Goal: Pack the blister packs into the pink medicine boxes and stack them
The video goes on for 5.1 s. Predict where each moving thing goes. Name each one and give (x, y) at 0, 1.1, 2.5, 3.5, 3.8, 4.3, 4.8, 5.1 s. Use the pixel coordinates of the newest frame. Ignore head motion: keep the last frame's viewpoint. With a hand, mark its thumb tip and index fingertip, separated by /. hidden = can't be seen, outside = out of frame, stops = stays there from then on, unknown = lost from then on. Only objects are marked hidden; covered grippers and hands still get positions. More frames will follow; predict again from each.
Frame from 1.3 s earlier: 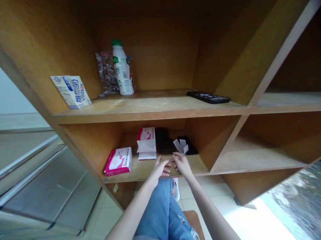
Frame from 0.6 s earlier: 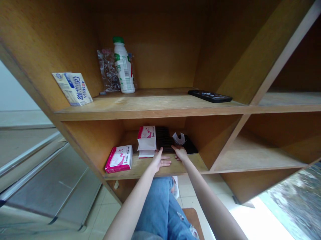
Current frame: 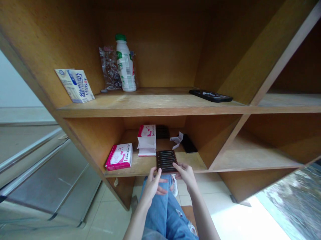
dark blister pack of vials: (167, 161) (163, 149) (164, 150) (164, 153) (164, 160) (160, 151) (157, 153) (157, 153)
left hand: (161, 167)/(159, 168) (155, 159)/(149, 149) (155, 158)/(152, 151) (156, 160)/(154, 151) (155, 162)/(155, 153) (156, 158)/(154, 151) (155, 156)/(153, 149) (155, 156)/(153, 150)
right hand: (173, 162)/(174, 164) (170, 155)/(172, 147) (166, 158)/(168, 150) (168, 159)/(168, 150) (169, 161)/(167, 152) (164, 161)/(163, 155) (165, 158)/(162, 156) (179, 147)/(175, 142)

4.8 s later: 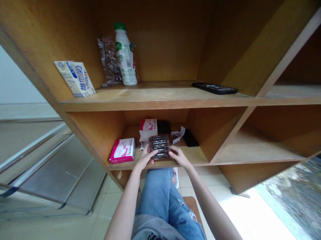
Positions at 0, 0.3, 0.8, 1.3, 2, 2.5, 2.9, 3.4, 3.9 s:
folded white paper leaflet: (176, 137) (176, 138) (181, 146) (164, 158) (159, 150) (159, 148) (160, 148) (168, 146) (168, 148)
left hand: (158, 150)/(155, 143) (158, 150)/(155, 144) (157, 150)/(154, 144) (154, 147)/(151, 143) (155, 148)/(151, 143) (155, 147)/(152, 143) (154, 146)/(153, 143) (148, 138)/(153, 143) (156, 144)/(157, 148)
right hand: (167, 152)/(164, 150) (180, 141)/(177, 136) (186, 145)/(185, 148) (168, 158)/(168, 160) (162, 151)/(171, 145) (163, 146)/(166, 143) (161, 146)/(163, 143) (169, 144)/(166, 143) (169, 146)/(170, 142)

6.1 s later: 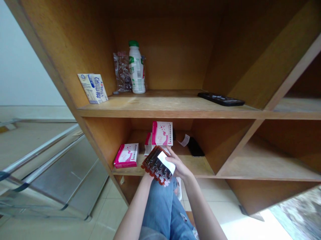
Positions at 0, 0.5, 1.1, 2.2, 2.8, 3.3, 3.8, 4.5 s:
dark blister pack of vials: (159, 165) (164, 164) (177, 172) (167, 164) (167, 161) (167, 159) (167, 160) (168, 161)
folded white paper leaflet: (167, 163) (172, 162) (181, 166) (175, 164) (174, 162) stops
right hand: (166, 159)/(165, 145) (171, 158)/(169, 148) (178, 164)/(170, 152) (174, 158)/(171, 159) (173, 157)/(172, 152) (172, 154)/(172, 151) (172, 155)/(172, 152) (173, 155)/(177, 150)

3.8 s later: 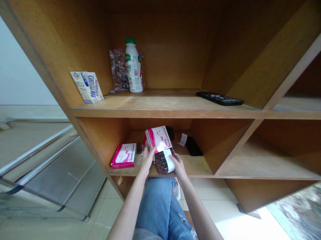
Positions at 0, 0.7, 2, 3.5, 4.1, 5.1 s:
dark blister pack of vials: (165, 161) (166, 162) (170, 159) (166, 157) (162, 150) (163, 147)
folded white paper leaflet: (169, 160) (170, 160) (174, 159) (171, 157) (166, 150) (168, 148)
left hand: (155, 146)/(153, 143) (154, 145)/(154, 144) (160, 156)/(160, 148) (160, 157)/(156, 148) (158, 157)/(155, 148) (158, 156)/(158, 149)
right hand: (170, 155)/(170, 153) (172, 155)/(175, 150) (175, 154)/(177, 152) (172, 151)/(173, 149) (166, 153)/(171, 144) (166, 154)/(173, 144)

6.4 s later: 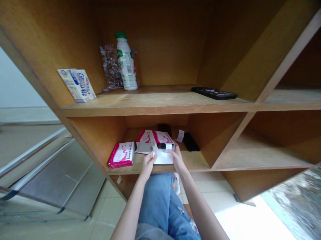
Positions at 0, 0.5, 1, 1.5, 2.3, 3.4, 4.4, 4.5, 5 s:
dark blister pack of vials: (165, 146) (167, 149) (169, 152) hidden hidden hidden hidden hidden hidden
folded white paper leaflet: (169, 147) (170, 149) (172, 152) (172, 162) (172, 164) (172, 164) hidden hidden hidden
pink and white medicine box: (162, 140) (166, 142) (168, 145) (168, 152) stops
left hand: (158, 155)/(159, 151) (162, 158)/(164, 153) (165, 160)/(168, 157) (159, 166)/(158, 154) (167, 175)/(164, 156) (164, 164)/(164, 157) (163, 159)/(163, 157) (163, 162)/(163, 156) (164, 163)/(163, 156)
right hand: (169, 149)/(172, 140) (171, 147)/(175, 146) (173, 149)/(177, 147) (181, 157)/(177, 150) (176, 170)/(178, 154) (177, 164)/(178, 155) stops

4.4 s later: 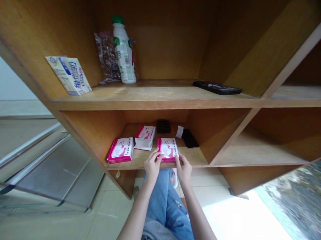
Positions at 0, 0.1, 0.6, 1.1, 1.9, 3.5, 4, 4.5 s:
pink and white medicine box: (168, 149) (168, 150) (167, 150) (158, 152) (118, 146) stops
dark blister pack of vials: (164, 127) (164, 127) (164, 127) (164, 127) (164, 127) (163, 128) (167, 138) (163, 144)
left hand: (161, 155)/(162, 153) (162, 158)/(162, 152) (162, 159)/(162, 152) (153, 164)/(149, 158) (112, 156)/(110, 149) (158, 128)/(159, 131) (160, 142)/(157, 142) (159, 149)/(157, 143)
right hand: (176, 157)/(176, 152) (175, 159)/(176, 152) (175, 159)/(176, 152) (166, 162)/(167, 154) (120, 164)/(128, 145) unknown

